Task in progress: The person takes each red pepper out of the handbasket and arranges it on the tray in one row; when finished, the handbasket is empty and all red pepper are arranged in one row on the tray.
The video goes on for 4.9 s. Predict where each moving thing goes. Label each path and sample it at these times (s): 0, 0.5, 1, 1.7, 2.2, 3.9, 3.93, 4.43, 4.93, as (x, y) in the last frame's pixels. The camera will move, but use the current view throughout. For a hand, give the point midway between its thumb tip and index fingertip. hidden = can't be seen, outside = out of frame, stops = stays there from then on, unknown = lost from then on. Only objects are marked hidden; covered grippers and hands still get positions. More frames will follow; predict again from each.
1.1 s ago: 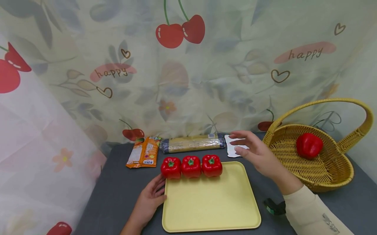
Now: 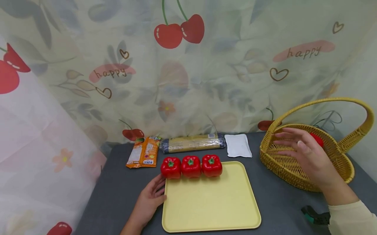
red bell pepper: (314, 142) (314, 142) (314, 142) (309, 145) (303, 151) (296, 143) (296, 143) (288, 145) (267, 152)
right hand: (285, 135) (306, 129) (315, 126) (306, 133) (294, 143) (292, 139) (291, 140) (285, 143) (264, 151)

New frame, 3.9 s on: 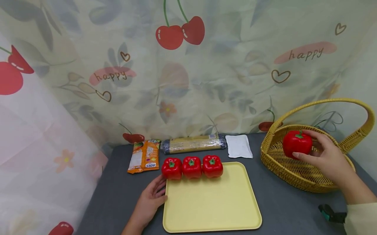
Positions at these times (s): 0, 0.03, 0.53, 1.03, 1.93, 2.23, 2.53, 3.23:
red bell pepper: (297, 144) (297, 144) (289, 146) (268, 154) (239, 166) (236, 166) (234, 165) (233, 165)
right hand: (292, 140) (292, 140) (286, 144) (265, 152) (237, 163) (235, 161) (233, 160) (232, 161)

